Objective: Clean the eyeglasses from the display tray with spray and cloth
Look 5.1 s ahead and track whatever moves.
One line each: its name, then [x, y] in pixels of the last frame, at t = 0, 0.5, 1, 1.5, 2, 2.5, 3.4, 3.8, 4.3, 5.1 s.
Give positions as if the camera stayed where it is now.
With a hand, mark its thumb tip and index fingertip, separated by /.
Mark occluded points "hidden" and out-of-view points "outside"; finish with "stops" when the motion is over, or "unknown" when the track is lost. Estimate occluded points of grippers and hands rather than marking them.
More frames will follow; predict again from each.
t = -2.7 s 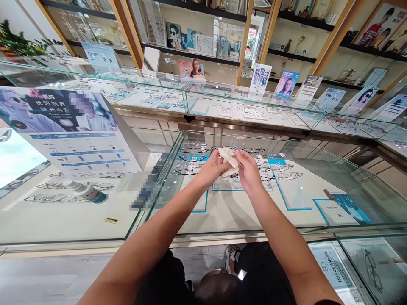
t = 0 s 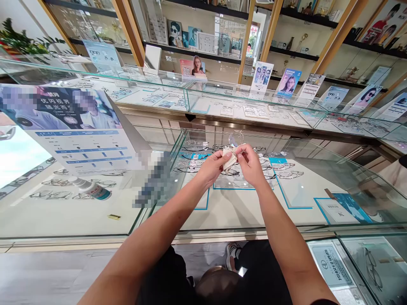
cream cleaning cloth: [229, 158] [225, 157] [229, 156] [229, 155] [230, 159] [230, 158] [235, 165] [236, 164] [233, 167] [231, 167]
left hand: [232, 153]/[230, 157] [230, 151]/[225, 156] [232, 153]/[228, 156] [232, 153]/[228, 154] [237, 158]/[233, 158] [237, 160]/[236, 159] [236, 155]/[238, 159] [240, 162]/[241, 160] [238, 158]/[239, 157] [236, 155]/[234, 161]
right hand: [236, 153]/[237, 154] [233, 161]/[233, 156] [229, 166]/[236, 160] [236, 154]/[237, 158] [235, 152]/[235, 152] [236, 152]/[236, 153] [237, 152]/[235, 154] [241, 150]/[238, 153] [236, 152]/[233, 154] [236, 153]/[237, 156]

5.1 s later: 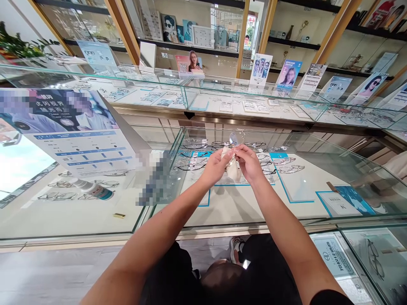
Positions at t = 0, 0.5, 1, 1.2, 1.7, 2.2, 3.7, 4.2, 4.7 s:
cream cleaning cloth: [230, 164] [229, 165] [229, 162] [229, 163] [229, 160] [234, 162] [241, 193] [239, 199] [239, 199]
round thin wire-frame eyeglasses: [234, 146] [235, 145] [235, 144] [235, 145] [236, 144] [237, 144] [266, 132] [235, 134] [232, 149]
left hand: [234, 151]/[233, 157] [234, 151]/[232, 156] [237, 154]/[234, 156] [232, 149]/[231, 158] [237, 155]/[235, 155] [238, 163]/[237, 155] [253, 188]/[249, 187] [232, 155]/[221, 135] [236, 161]/[228, 143]
right hand: [234, 149]/[236, 151] [234, 149]/[235, 152] [235, 149]/[234, 151] [235, 149]/[236, 150] [235, 148]/[234, 151] [237, 146]/[237, 149] [265, 135]/[263, 137] [247, 145]/[246, 151] [241, 153]/[243, 159]

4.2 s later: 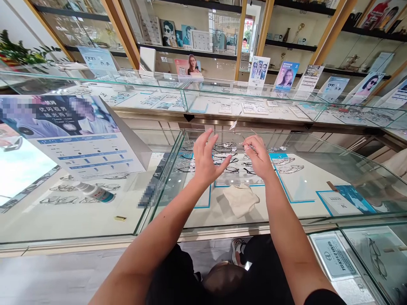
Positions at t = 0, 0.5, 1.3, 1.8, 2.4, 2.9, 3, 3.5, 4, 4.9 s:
round thin wire-frame eyeglasses: [234, 136] [231, 150] [234, 89] [230, 96] [230, 95] [230, 96] [231, 96] [231, 93] [233, 95] [230, 97]
left hand: [231, 156]/[220, 136] [235, 162]/[227, 144] [226, 102]/[199, 75] [222, 109]/[203, 81] [223, 109]/[203, 79] [222, 108]/[205, 80] [221, 108]/[205, 81] [217, 107]/[199, 85] [219, 107]/[201, 91] [223, 109]/[198, 91]
right hand: [245, 146]/[245, 152] [240, 154]/[242, 160] [248, 107]/[266, 72] [245, 114]/[255, 91] [245, 114]/[255, 93] [248, 114]/[261, 91] [249, 113]/[261, 91] [254, 112]/[260, 87] [256, 110]/[261, 85] [252, 112]/[258, 92]

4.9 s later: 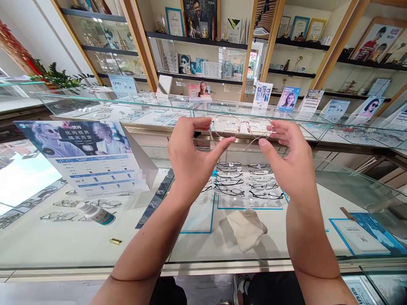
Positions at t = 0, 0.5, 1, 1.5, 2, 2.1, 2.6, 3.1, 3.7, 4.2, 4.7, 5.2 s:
round thin wire-frame eyeglasses: [242, 128] [244, 128] [242, 127] [241, 125] [233, 123] [232, 124] [233, 124] [235, 125] [233, 155] [224, 169] stops
left hand: [234, 139]/[212, 123] [236, 140]/[213, 125] [235, 140]/[212, 126] [232, 137]/[211, 121] [223, 132]/[207, 118] [223, 132]/[207, 118] [224, 134]/[208, 118] [226, 135]/[210, 119] [225, 164]/[209, 149] [221, 173]/[209, 159] [222, 175]/[212, 162] [222, 175]/[212, 162]
right hand: [262, 142]/[268, 123] [261, 142]/[268, 124] [263, 141]/[270, 123] [261, 140]/[266, 119] [255, 138]/[255, 116] [255, 138]/[255, 116] [256, 136]/[257, 120] [260, 132]/[259, 121] [256, 157]/[254, 151] [245, 167]/[242, 165] [247, 168]/[244, 167] [248, 168]/[245, 166]

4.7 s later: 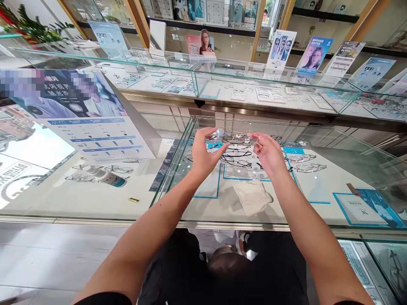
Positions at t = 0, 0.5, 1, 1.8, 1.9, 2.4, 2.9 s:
round thin wire-frame eyeglasses: [233, 138] [234, 138] [238, 143] [236, 148] [236, 149] [234, 147] [239, 150]
left hand: [229, 144]/[217, 130] [229, 144]/[217, 129] [235, 154]/[230, 139] [238, 159]/[234, 141] [238, 159]/[234, 141] [234, 150]/[228, 138] [241, 150]/[241, 151]
right hand: [258, 137]/[254, 136] [259, 137]/[255, 136] [247, 147]/[245, 150] [248, 155]/[247, 160] [246, 155]/[245, 160] [246, 149]/[244, 151] [240, 146]/[239, 148]

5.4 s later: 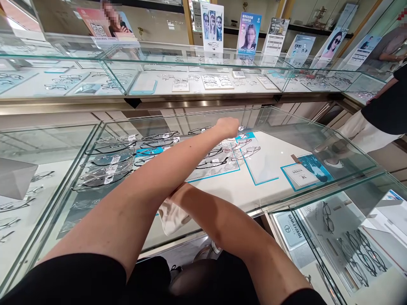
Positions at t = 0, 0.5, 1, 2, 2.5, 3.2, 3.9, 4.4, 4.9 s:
thin metal eyeglasses with white tag: [240, 131] [237, 129] [218, 105] [132, 155] [129, 158] [135, 156] [135, 155] [137, 150] [136, 152]
left hand: [234, 138]/[236, 133] [232, 134]/[233, 128] [219, 105]/[216, 108] [128, 159]/[134, 164] [129, 163]/[137, 167] [134, 165]/[137, 168] [131, 163]/[137, 165] [124, 160]/[130, 164] [124, 160]/[131, 163]

